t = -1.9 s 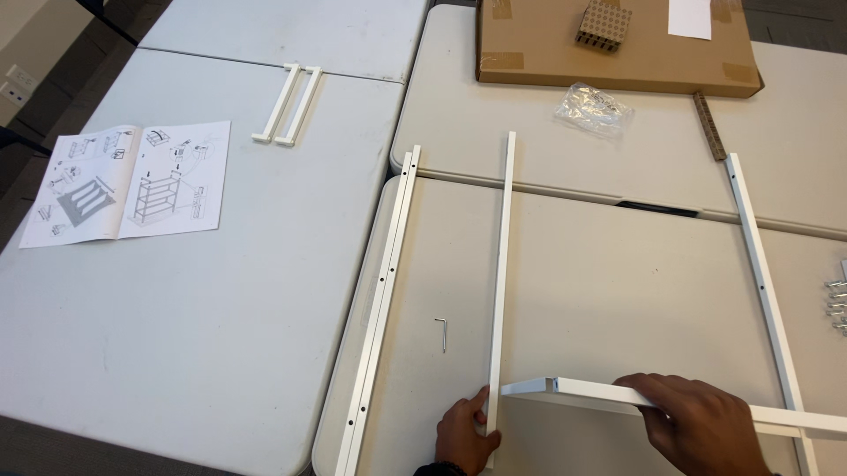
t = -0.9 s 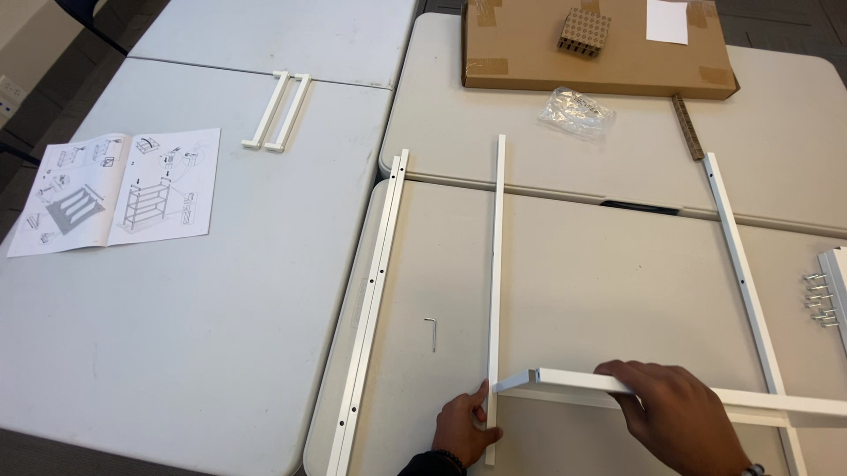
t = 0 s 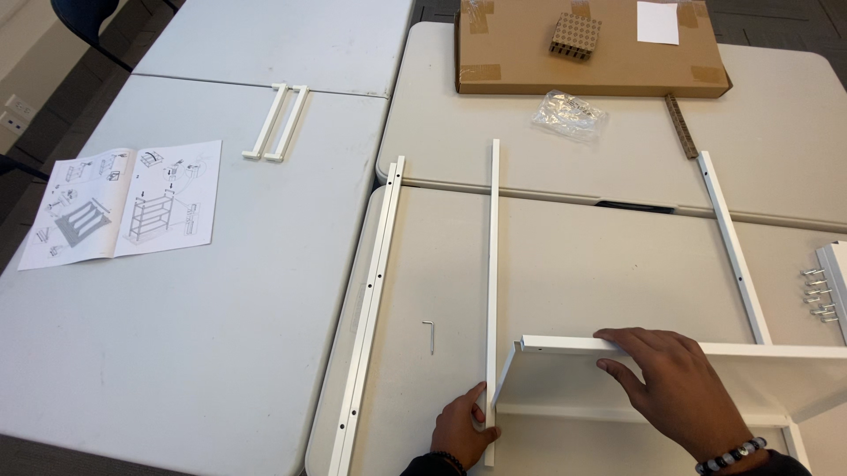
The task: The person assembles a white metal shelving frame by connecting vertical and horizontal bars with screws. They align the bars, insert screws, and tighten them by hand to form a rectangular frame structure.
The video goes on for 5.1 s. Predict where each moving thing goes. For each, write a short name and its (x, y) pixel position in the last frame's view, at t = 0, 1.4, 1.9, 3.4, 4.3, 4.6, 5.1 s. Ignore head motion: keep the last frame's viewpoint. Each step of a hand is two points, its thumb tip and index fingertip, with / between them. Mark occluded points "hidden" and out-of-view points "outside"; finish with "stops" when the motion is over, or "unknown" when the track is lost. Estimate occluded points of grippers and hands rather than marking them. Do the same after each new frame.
white shelf panel: (682, 381) (719, 395) (744, 403) (747, 399) (674, 383) (686, 386) (726, 385)
long white metal bar: (492, 296) (496, 279) (488, 267) stops
left hand: (499, 434)/(483, 382) (497, 414)/(485, 364) (581, 386)/(601, 354) outside (801, 416)/(816, 411) (828, 422)/(838, 413) outside
right hand: (604, 366)/(600, 341) (634, 384)/(622, 362) (636, 393)/(621, 375) outside outside outside outside

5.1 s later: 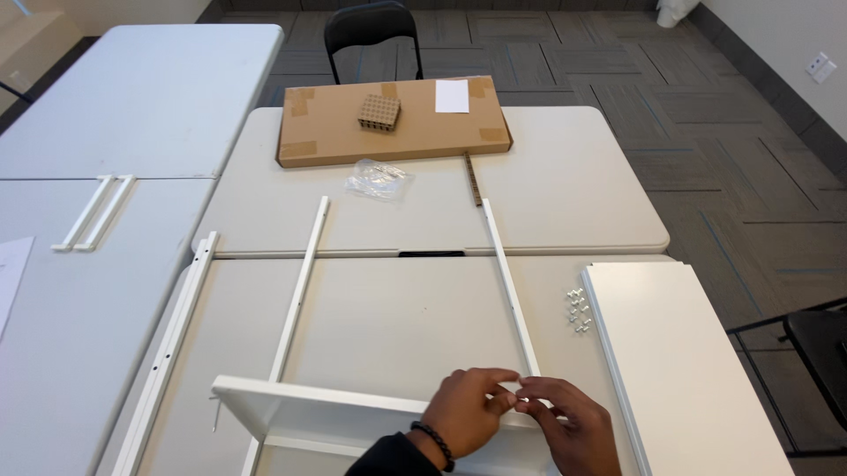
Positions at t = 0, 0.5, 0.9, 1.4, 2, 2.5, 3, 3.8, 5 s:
white shelf panel: (390, 423) (372, 434) (363, 433) (371, 405) (371, 425) (353, 439) (292, 437) (335, 440) (361, 440)
long white metal bar: (288, 331) (288, 331) (288, 331) (288, 331) (288, 331) (288, 331) (288, 331) (282, 336) (279, 351)
small silver screw: (517, 394) (523, 400) (505, 403) (513, 391) (379, 388) (292, 400) (181, 401) hidden (253, 450)
left hand: (507, 394)/(519, 386) (507, 404)/(509, 402) (488, 412)/(494, 405) (498, 389)/(499, 393) (365, 403)/(380, 396) (271, 400)/(292, 401) (161, 405)/(179, 403) (248, 461)/(249, 444) (244, 464)/(253, 449)
right hand: (526, 402)/(520, 395) (523, 409)/(522, 392) (494, 454)/(497, 448) (514, 418)/(514, 406) (494, 444)/(486, 422) (338, 428)/(346, 415) (280, 423)/(292, 403) (297, 429)/(274, 407) (325, 445)/(299, 424)

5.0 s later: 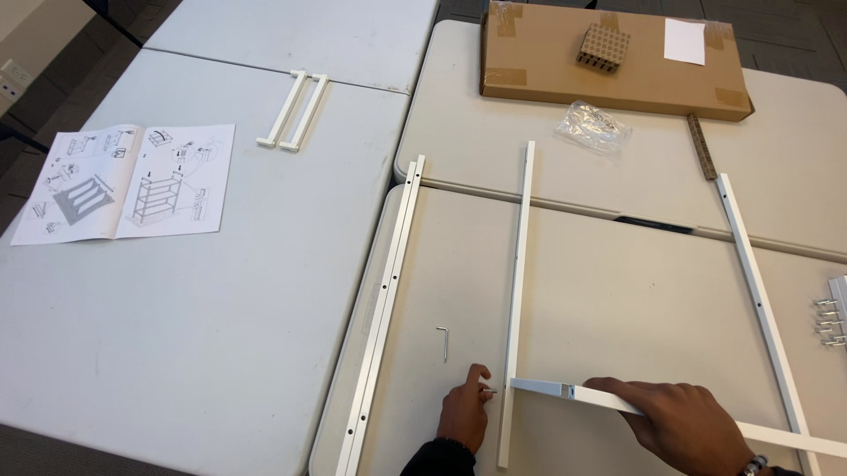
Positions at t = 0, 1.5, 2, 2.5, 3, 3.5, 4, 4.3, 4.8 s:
white shelf panel: (701, 423) (715, 424) (718, 422) (723, 422) (728, 424) (728, 424) (732, 426) (734, 427) (736, 433)
left hand: (480, 400)/(492, 389) (523, 401)/(508, 375) (502, 392)/(492, 364) (501, 391)/(490, 368) (496, 384)/(504, 367) (484, 389)/(499, 350) (491, 381)/(506, 359) (500, 379)/(513, 357) (511, 396)/(510, 356)

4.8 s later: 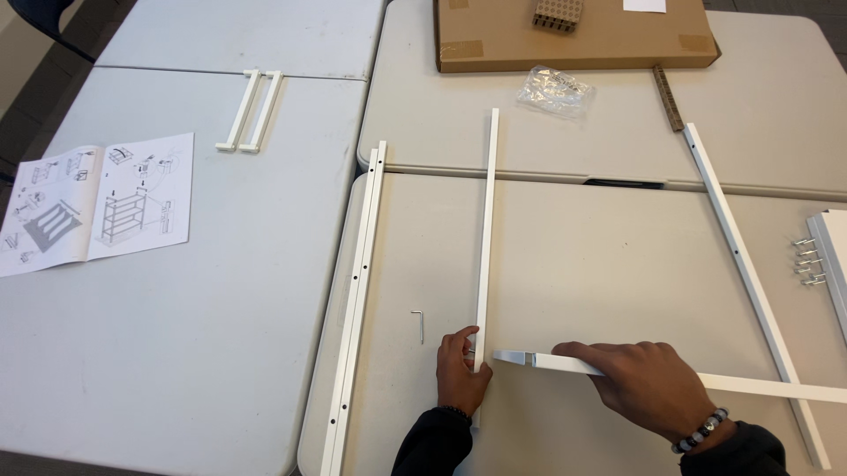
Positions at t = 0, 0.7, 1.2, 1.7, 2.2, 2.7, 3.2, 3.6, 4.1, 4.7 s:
small silver screw: (470, 353) hidden hidden hidden (463, 351) (488, 354) (486, 357) (486, 360) stops
left hand: (484, 369)/(479, 330) (478, 368)/(476, 328) (476, 366)/(470, 331) (463, 356)/(466, 331) (453, 355)/(468, 346) (476, 353)/(478, 334) (497, 367)/(483, 336) (498, 368)/(485, 340) (480, 367)/(491, 352) (490, 365)/(489, 363)

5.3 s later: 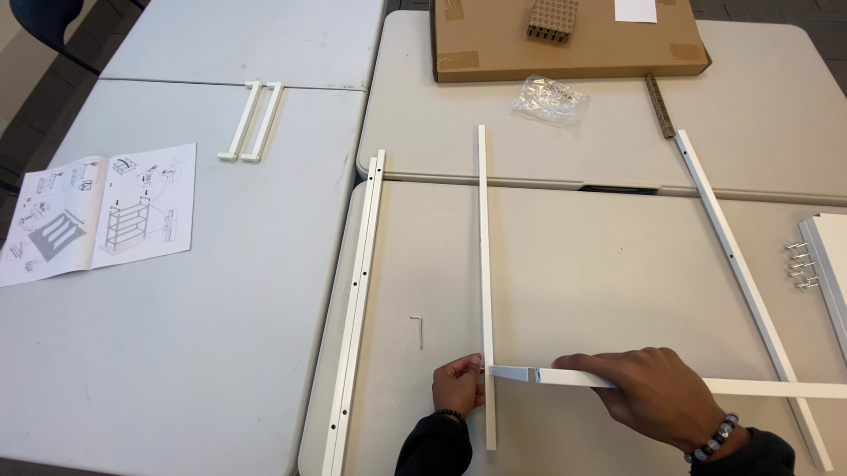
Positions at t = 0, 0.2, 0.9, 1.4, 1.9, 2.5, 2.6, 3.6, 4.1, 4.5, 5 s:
left hand: (480, 362)/(485, 359) (480, 366)/(483, 361) (475, 369)/(483, 356) (477, 368)/(483, 351) (472, 351)/(483, 334) (470, 355)/(482, 330) (470, 356)/(482, 330) (472, 370)/(484, 337) (475, 371)/(483, 345) (479, 373)/(484, 355) (470, 378)/(482, 353)
right hand: (602, 383)/(560, 364) (600, 383)/(558, 364) (589, 382)/(554, 364) (591, 380)/(557, 360) (595, 357)/(557, 335) (591, 356)/(557, 334) (591, 357)/(557, 335) (598, 372)/(561, 351) (591, 377)/(558, 356) (594, 378)/(557, 359) (584, 381)/(551, 364)

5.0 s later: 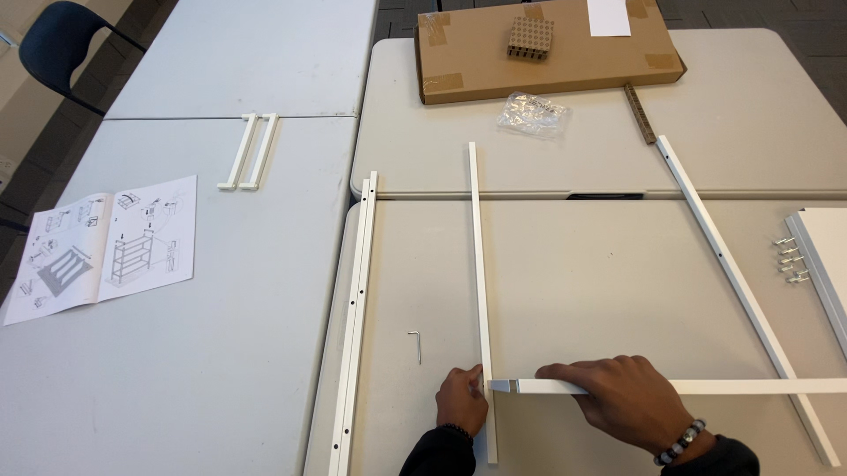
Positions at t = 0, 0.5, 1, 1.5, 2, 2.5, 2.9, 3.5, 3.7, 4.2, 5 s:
white shelf panel: (678, 387) (677, 382) (697, 381) (700, 378) (675, 382) (707, 391) (714, 398) (714, 399) (713, 402) (724, 405) (750, 395)
long white metal bar: (740, 291) (740, 291) (740, 291) (740, 291) (740, 291) (745, 294) (738, 294) (746, 296) (754, 295) (765, 299) (774, 303)
left hand: (470, 393)/(481, 367) (477, 401)/(484, 379) (562, 358)/(575, 334) (723, 401)/(741, 334) (825, 384)/(838, 373) (804, 393)/(822, 396) (811, 405)/(831, 405) (818, 406)/(838, 402) (821, 410)/(841, 399) (829, 413)/outside outside
right hand: (577, 389)/(545, 374) (575, 383)/(546, 373) (579, 382)/(562, 372) (726, 390)/(720, 373) outside (798, 428)/(801, 393) (790, 427)/(790, 411) (797, 427)/(799, 410) (805, 426)/(804, 408) (834, 415)/(802, 392) (844, 410)/(816, 401)

